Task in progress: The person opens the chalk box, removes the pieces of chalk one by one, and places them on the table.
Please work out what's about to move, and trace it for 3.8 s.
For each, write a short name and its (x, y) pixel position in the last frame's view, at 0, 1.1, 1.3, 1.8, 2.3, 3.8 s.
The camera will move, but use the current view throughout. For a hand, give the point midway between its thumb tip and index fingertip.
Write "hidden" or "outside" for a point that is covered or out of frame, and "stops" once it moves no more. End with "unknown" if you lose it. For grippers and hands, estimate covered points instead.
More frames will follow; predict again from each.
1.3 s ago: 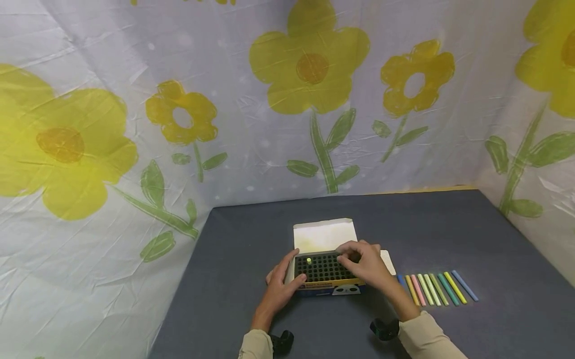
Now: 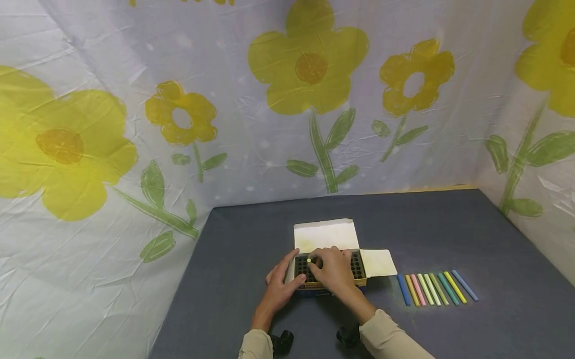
pale yellow chalk stick: (309, 261) (308, 257) (309, 254) (316, 253) (354, 255) (473, 277)
right hand: (304, 260) (302, 256) (301, 253) (312, 242) (349, 238) (457, 261)

